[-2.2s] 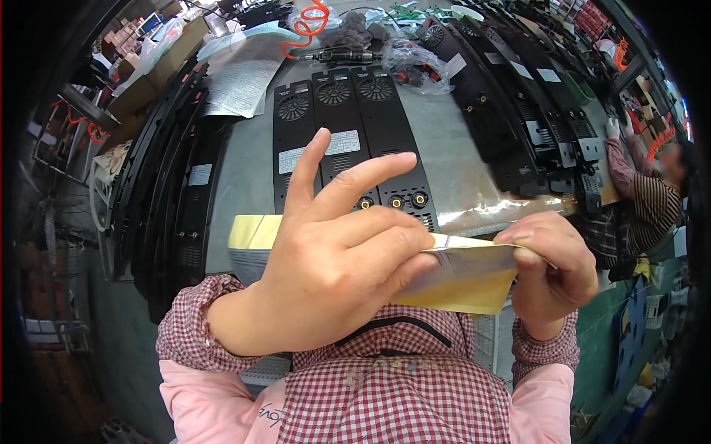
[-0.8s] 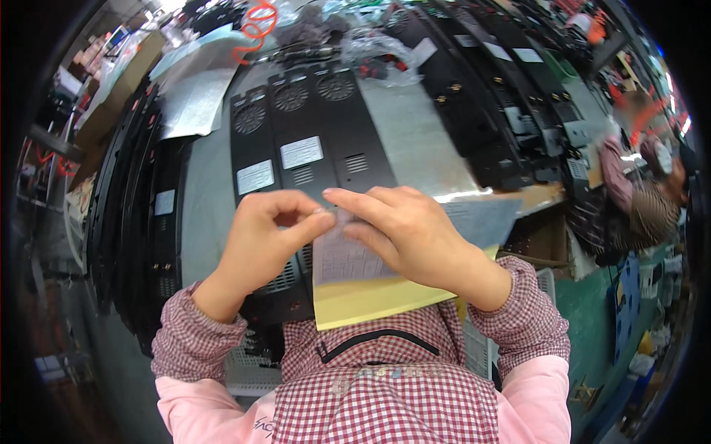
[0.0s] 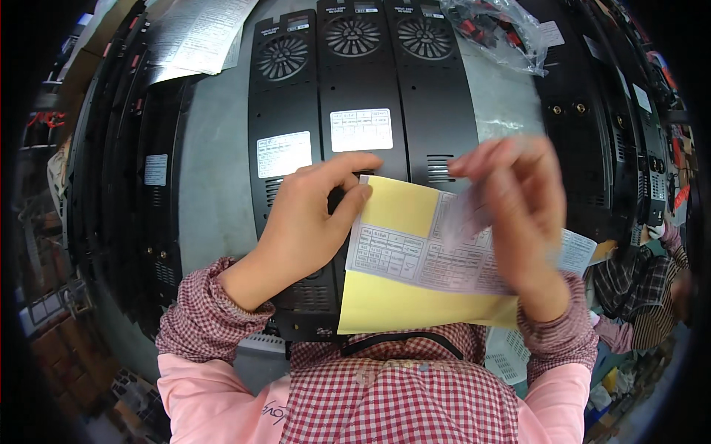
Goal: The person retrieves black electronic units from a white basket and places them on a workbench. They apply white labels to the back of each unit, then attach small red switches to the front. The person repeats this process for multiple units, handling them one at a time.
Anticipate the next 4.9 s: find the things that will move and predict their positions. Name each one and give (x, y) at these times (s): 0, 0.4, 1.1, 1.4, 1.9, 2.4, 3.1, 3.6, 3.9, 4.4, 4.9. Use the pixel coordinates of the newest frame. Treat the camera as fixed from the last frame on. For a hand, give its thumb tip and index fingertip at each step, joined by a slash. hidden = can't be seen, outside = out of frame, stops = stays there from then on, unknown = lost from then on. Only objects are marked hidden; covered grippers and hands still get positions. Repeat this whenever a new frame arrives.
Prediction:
yellow-backed label sheet: (444, 261) (450, 257) (450, 257) (450, 257) (450, 257) (450, 257) (450, 257) (450, 257) (450, 257) (470, 265) (210, 130)
white printed label: (467, 213) (451, 149) (439, 131) (436, 132) (437, 133) (437, 133) (438, 133) (434, 133) (442, 134) (446, 133) (438, 134)
left hand: (359, 197)/(371, 176) (403, 153)/(405, 129) (411, 138)/(396, 137) (405, 142)/(391, 139) (408, 143)/(392, 141) (410, 143)/(393, 140) (409, 142)/(392, 139) (404, 144)/(394, 123) (435, 178)/(455, 125) (451, 165)/(443, 110) (71, 230)/(68, 203)
right hand: (482, 179)/(478, 160) (451, 132)/(441, 111) (460, 127)/(474, 91) (455, 127)/(470, 93) (455, 127)/(472, 95) (459, 126)/(475, 100) (459, 125)/(474, 99) (456, 134)/(472, 97) (471, 136)/(480, 112) (521, 222)/(522, 214) (627, 107)/(634, 74)

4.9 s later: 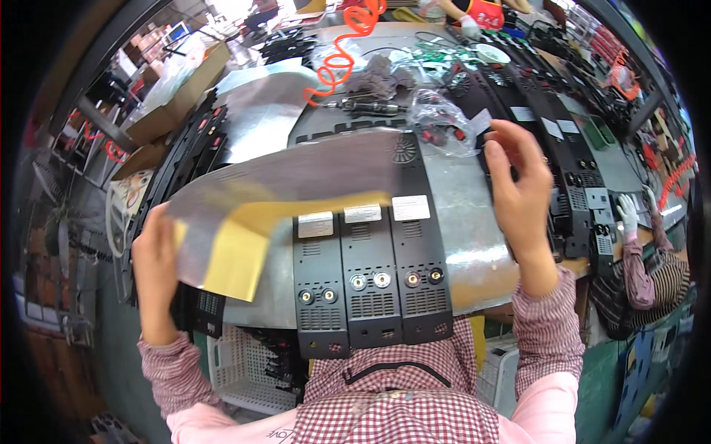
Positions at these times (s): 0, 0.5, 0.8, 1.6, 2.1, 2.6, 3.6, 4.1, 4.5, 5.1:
yellow-backed label sheet: (272, 200) (237, 206) (244, 176) stops
black vented metal panel: (317, 233) (317, 233) (317, 233) (317, 233) (316, 227) (310, 224) (308, 342) outside outside outside
clear plastic bag of switches: (442, 120) (441, 119) (440, 117) (443, 123) (446, 147) (449, 149) (438, 146) stops
red rocker switch: hidden hidden hidden hidden hidden hidden (473, 168) (458, 194) (377, 83) (368, 95)
left hand: (166, 221)/(169, 204) (170, 254)/(164, 215) (306, 249)/(306, 217) (294, 170)/(290, 162) (321, 152)/(305, 137) (310, 134)/(294, 130) (165, 117)/(190, 86) (195, 115)/(226, 85) (220, 108)/(261, 59) (219, 150)/(262, 84)
right hand: (492, 146)/(493, 125) (456, 144)/(449, 133) (416, 143)/(425, 119) (424, 143)/(428, 131) (437, 176)/(442, 158) (437, 174)/(447, 159) (463, 191)/(480, 151) (453, 239)/(473, 177) (404, 156)/outside (391, 148)/(290, 48)

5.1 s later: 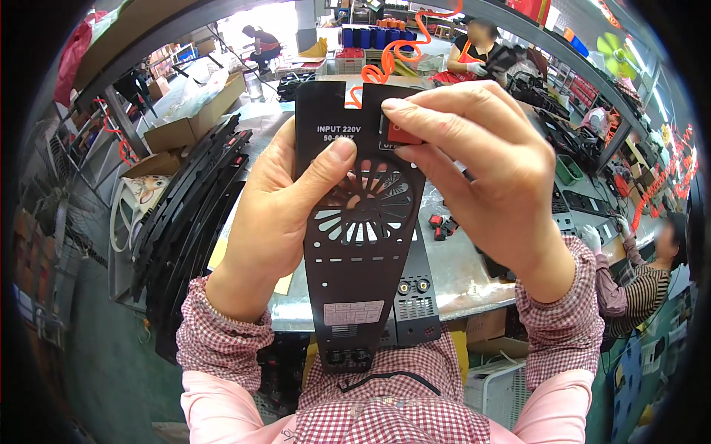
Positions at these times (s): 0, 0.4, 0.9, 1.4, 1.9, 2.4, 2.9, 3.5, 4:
black vented metal panel: (355, 264) (341, 264) (318, 279) (311, 245) (294, 245) stops
black vented metal panel: (389, 327) (389, 327) (389, 327) (389, 327) (389, 327) (365, 215) (361, 185) (351, 217) (347, 194)
red rocker switch: (402, 129) (384, 126) (349, 129) (311, 115) (305, 168) (310, 171) hidden hidden hidden
red rocker switch: hidden hidden hidden hidden hidden (407, 212) (372, 132) (365, 100) (351, 101)
left hand: (343, 136)/(352, 113) (350, 130)/(353, 118) (329, 139)/(317, 120) (291, 173)/(287, 161) (294, 181)/(276, 165) (361, 178)/(344, 163) (342, 115)/(335, 96) (353, 95)/(347, 97) (346, 102)/(346, 99)
right hand: (415, 150)/(397, 105) (382, 147)/(380, 82) (343, 140)/(344, 96) (375, 144)/(381, 126) (433, 226)/(434, 211) (399, 214)/(405, 189) (382, 137)/(380, 116) (368, 108)/(361, 77) (353, 98)/(354, 87)

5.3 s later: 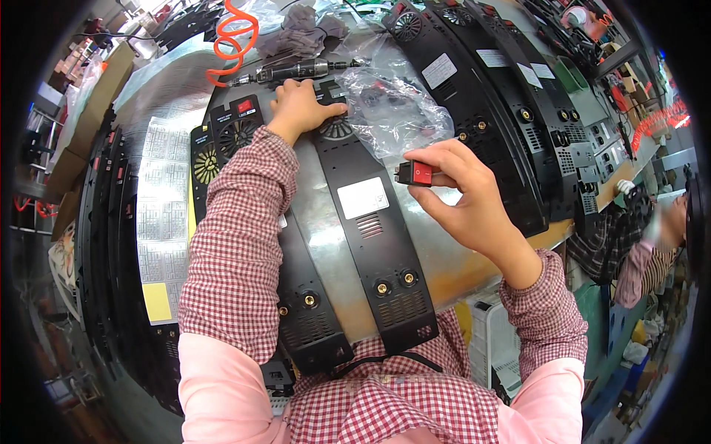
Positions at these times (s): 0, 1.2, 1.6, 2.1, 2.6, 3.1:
white printed label: (363, 198) outside outside (343, 382) (283, 208) (286, 205)
black vented metal panel: (204, 172) (204, 172) (204, 172) (204, 172) (239, 236) (247, 235)
black vented metal panel: (289, 239) (289, 239) (289, 239) (289, 239) (268, 256) (273, 234)
black vented metal panel: (364, 205) hidden hidden outside (276, 248) (274, 237)
red rocker switch: (417, 173) hidden hidden (119, 74) (253, 99) (252, 98)

